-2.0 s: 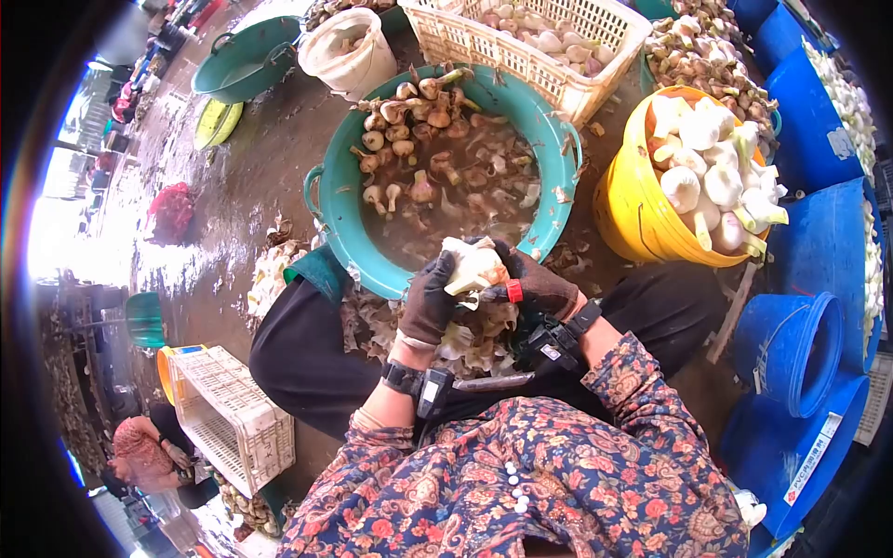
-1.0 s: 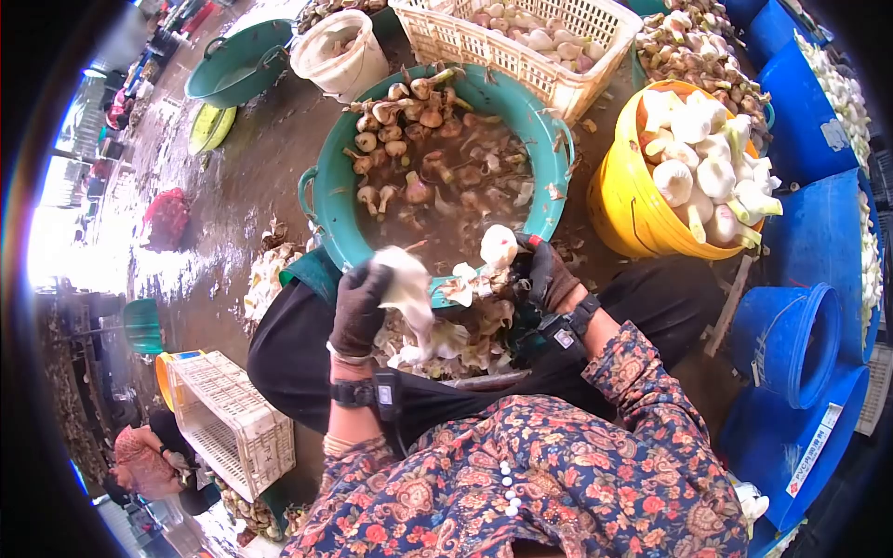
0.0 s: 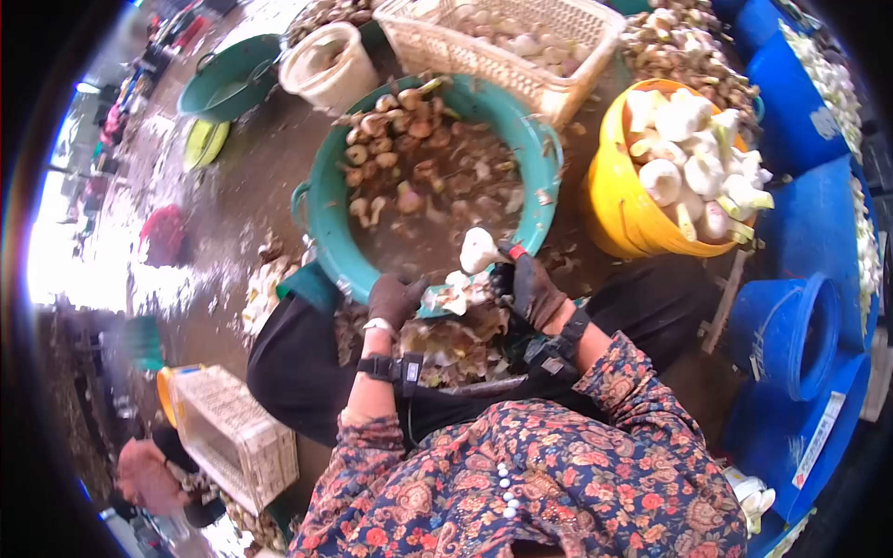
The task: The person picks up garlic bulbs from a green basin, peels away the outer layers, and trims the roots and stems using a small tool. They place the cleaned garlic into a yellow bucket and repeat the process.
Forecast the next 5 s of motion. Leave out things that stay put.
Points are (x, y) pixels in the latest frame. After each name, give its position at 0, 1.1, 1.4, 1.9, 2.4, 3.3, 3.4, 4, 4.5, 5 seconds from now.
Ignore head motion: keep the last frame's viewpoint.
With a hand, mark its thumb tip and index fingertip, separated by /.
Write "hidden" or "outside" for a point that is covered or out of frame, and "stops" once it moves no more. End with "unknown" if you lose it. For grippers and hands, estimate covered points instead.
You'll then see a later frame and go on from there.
small knife with red band: (512, 252) (499, 228) (496, 244) (504, 248) (494, 261) (479, 288) (476, 302) (474, 283) (525, 236) (513, 244)
large pinkish garlic bulb: (409, 199) (456, 215) (468, 240) (479, 262) (473, 272) (466, 279) (459, 281) (458, 294) (487, 240) (493, 268)
left hand: (426, 286)/(412, 289) (468, 235)/(460, 209) (479, 267)/(465, 226) (482, 272)/(470, 240) (441, 252)/(449, 248) (454, 273)/(456, 269) (442, 270)/(447, 268) (422, 262)/(437, 259) (347, 267)/(354, 255) (480, 279)/(472, 256)
right hand: (505, 237)/(492, 253) (490, 223)/(497, 228) (487, 235)/(497, 241) (496, 247)/(473, 262) (476, 249)/(463, 264) (465, 296)/(456, 274) (461, 303)/(451, 264) (463, 274)/(468, 271) (511, 232)/(487, 231) (488, 267)/(483, 249)

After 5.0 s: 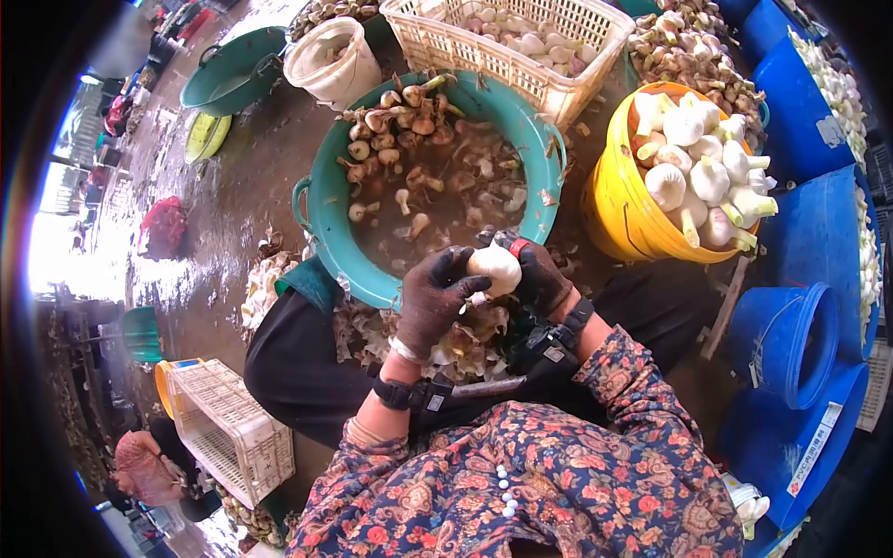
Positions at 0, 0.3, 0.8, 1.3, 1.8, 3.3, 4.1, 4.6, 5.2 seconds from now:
small knife with red band: (515, 246) (516, 245) (558, 217) (725, 116) (506, 261) (492, 258) (485, 262) (509, 244) (493, 226)
large pinkish garlic bulb: (494, 269) (499, 270) (510, 228) (716, 130) stops
small garlic bulb: (419, 223) (419, 223) (419, 223) (419, 223) (444, 236) (473, 266) (456, 266) (482, 252) hidden
small garlic bulb: (403, 198) (403, 198) (403, 198) (403, 198) (403, 198) (403, 198) (403, 198) (403, 198) (433, 208)
left hand: (481, 281)/(473, 257) (486, 286)/(476, 274) (452, 315)/(433, 302) (417, 227)/(402, 225) (447, 231)/(444, 223) (469, 275)/(470, 253) (440, 265)/(449, 266) (388, 308)/(391, 301) (449, 228)/(447, 216)
right hand: (490, 268)/(484, 250) (489, 271)/(485, 253) (555, 201)/(539, 199) (721, 101)/(730, 78) (489, 251)/(500, 233) (480, 252)/(471, 262) (471, 264)/(466, 256) (495, 255)/(486, 252) (482, 221)/(478, 227)

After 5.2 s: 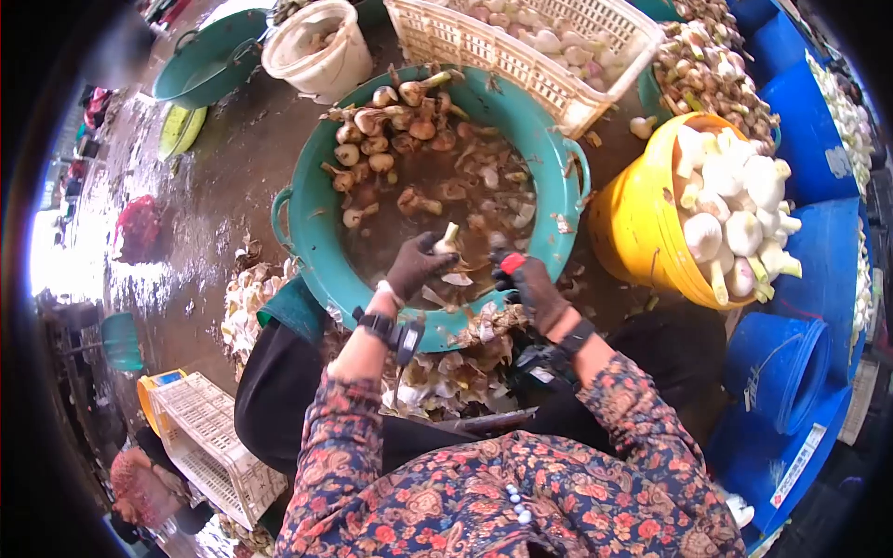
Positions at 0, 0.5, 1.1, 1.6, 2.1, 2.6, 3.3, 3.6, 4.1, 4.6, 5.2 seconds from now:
small knife with red band: (508, 259) (515, 281) (530, 318) (505, 340) (535, 267) (531, 275) (539, 244) (519, 256) (532, 258) (512, 273) (508, 280)
small garlic bulb: (445, 244) (478, 285) (518, 333) (481, 314) (503, 283) (504, 288) hidden hidden hidden hidden hidden
large thick-stemmed garlic bulb: (412, 202) (412, 202) (412, 202) (412, 202) (412, 202) (412, 202) (421, 205) (495, 249) (492, 277) (496, 287) (483, 300)
left hand: (456, 258)/(452, 241) (491, 303)/(482, 275) (495, 327)/(497, 311) (471, 327)/(466, 299) (485, 401)/(484, 377) (446, 382)/(457, 359) (428, 223)/(419, 193) (502, 274)/(487, 239) (485, 287)/(489, 261) (475, 280)/(471, 268) (440, 276)/(450, 268)
right hand: (497, 255)/(490, 259) (498, 270)/(487, 278) (519, 326)/(498, 322) (499, 319)/(483, 295) (520, 260)/(508, 274) (514, 270)/(507, 285) (526, 224)/(508, 241) (516, 250)/(520, 258) (516, 242)/(499, 264) (494, 260)/(493, 279) (494, 276)/(492, 269)

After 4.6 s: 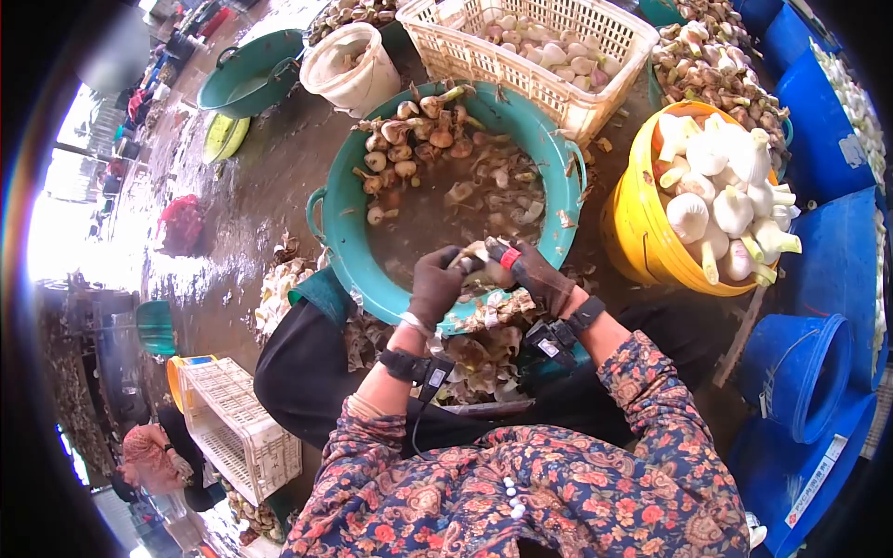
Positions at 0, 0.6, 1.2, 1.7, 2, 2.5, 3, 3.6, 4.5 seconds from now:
small knife with red band: (505, 255) (500, 260) (545, 221) (664, 176) (597, 213) (527, 242) (517, 252) (502, 262) (528, 240)
large thick-stemmed garlic bulb: (491, 268) (477, 278) (507, 237) (680, 152) (676, 160) stops
brown garlic bulb: hidden hidden hidden hidden hidden hidden (457, 263) (478, 273) (351, 98)
left hand: (473, 262)/(471, 253) (438, 253)/(449, 249) (430, 334)/(437, 314) (398, 238)/(384, 232) (389, 221)/(379, 201) (436, 246)/(416, 235) (459, 243)/(469, 254) (500, 287)/(491, 254) (349, 124)/(369, 115)
right hand: (487, 242)/(490, 262) (487, 255)/(486, 251) (527, 206)/(508, 212) (659, 153)/(684, 132) (588, 180)/(603, 157) (513, 231)/(505, 245) (501, 242)/(499, 240) (489, 251)/(491, 259) (522, 225)/(505, 246)

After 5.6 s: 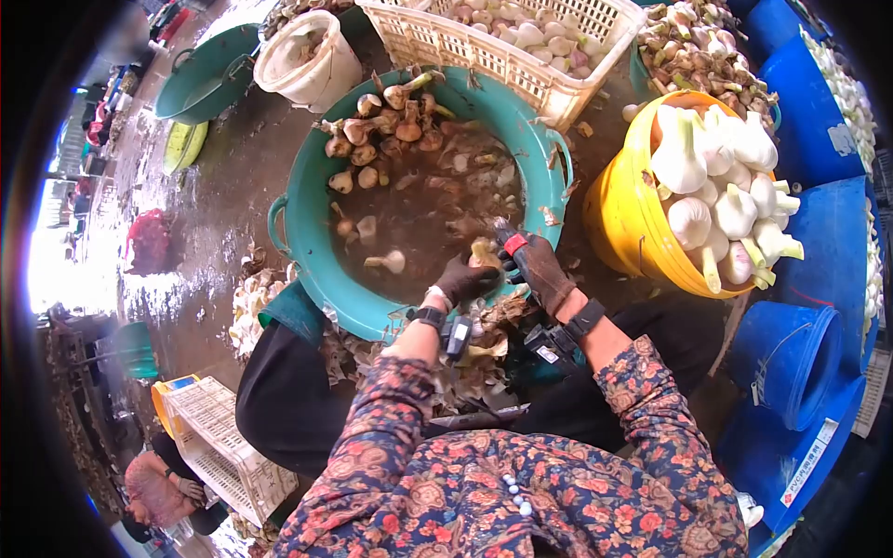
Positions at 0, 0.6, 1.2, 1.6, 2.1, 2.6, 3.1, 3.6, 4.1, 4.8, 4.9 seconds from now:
small knife with red band: (511, 241) (502, 267) (492, 271) (487, 305) (500, 261) (539, 238) (600, 217) (700, 112) (486, 303) stops
large garlic bulb: (483, 257) (463, 286) (486, 285) (451, 281) (460, 281) (500, 239) (533, 209) (634, 143) (700, 101) stops
garlic bulb: (391, 261) (391, 261) (391, 261) (391, 261) (391, 261) (391, 261) (410, 269) (422, 275) (457, 321) (478, 323) (479, 325)
left hand: (496, 270)/(489, 256) (471, 307)/(474, 276) (463, 283)/(461, 277) (412, 276)/(426, 263) (406, 304)/(411, 286) (341, 380)/(353, 353) (441, 293)/(421, 275) (428, 284)/(419, 254) (475, 334)/(461, 292) (467, 321)/(456, 293) (463, 318)/(460, 306)
right hand: (500, 233)/(499, 247) (482, 255)/(482, 275) (477, 271)/(470, 293) (473, 307)/(450, 267) (481, 254)/(471, 268) (520, 228)/(498, 227) (585, 191)/(577, 188) (690, 108)/(690, 108) (469, 292)/(469, 292) (475, 281)/(466, 309) (468, 291)/(463, 315)

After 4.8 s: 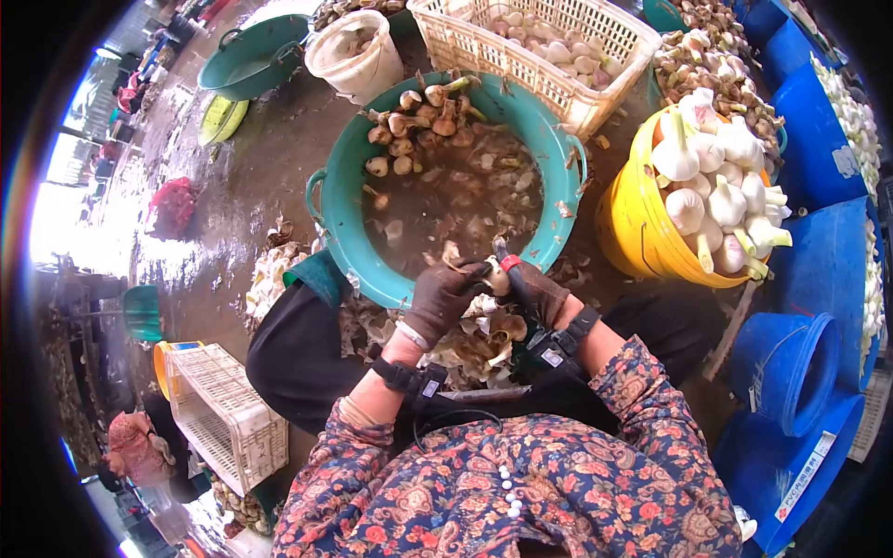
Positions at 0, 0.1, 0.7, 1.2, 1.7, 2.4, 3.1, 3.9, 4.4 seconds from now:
small knife with red band: (507, 259) (504, 264) (499, 267) (540, 233) (514, 251) (527, 246) (503, 273) (509, 259) (505, 257)
garlic bulb: (495, 279) (496, 282) (471, 275) (513, 243) (503, 264) (514, 276) (512, 300) (508, 283) (503, 286)
small brownish garlic bulb: (380, 201) (380, 201) (380, 201) (380, 201) (420, 194) (476, 236) (480, 289) (478, 272) (475, 276)
left hand: (485, 282)/(478, 255) (481, 281)/(479, 271) (444, 263)/(456, 262) (416, 278)/(414, 270) (429, 200)/(424, 201) (489, 260)/(478, 230) (463, 283)/(466, 274) (428, 275)/(439, 276) (472, 267)/(469, 260)
right hand: (496, 247)/(485, 274) (488, 254)/(481, 278) (484, 262)/(482, 262) (530, 220)/(513, 229) (506, 238)/(494, 250) (505, 245)/(491, 247) (492, 275)/(478, 286) (497, 272)/(491, 254) (498, 260)/(485, 252)

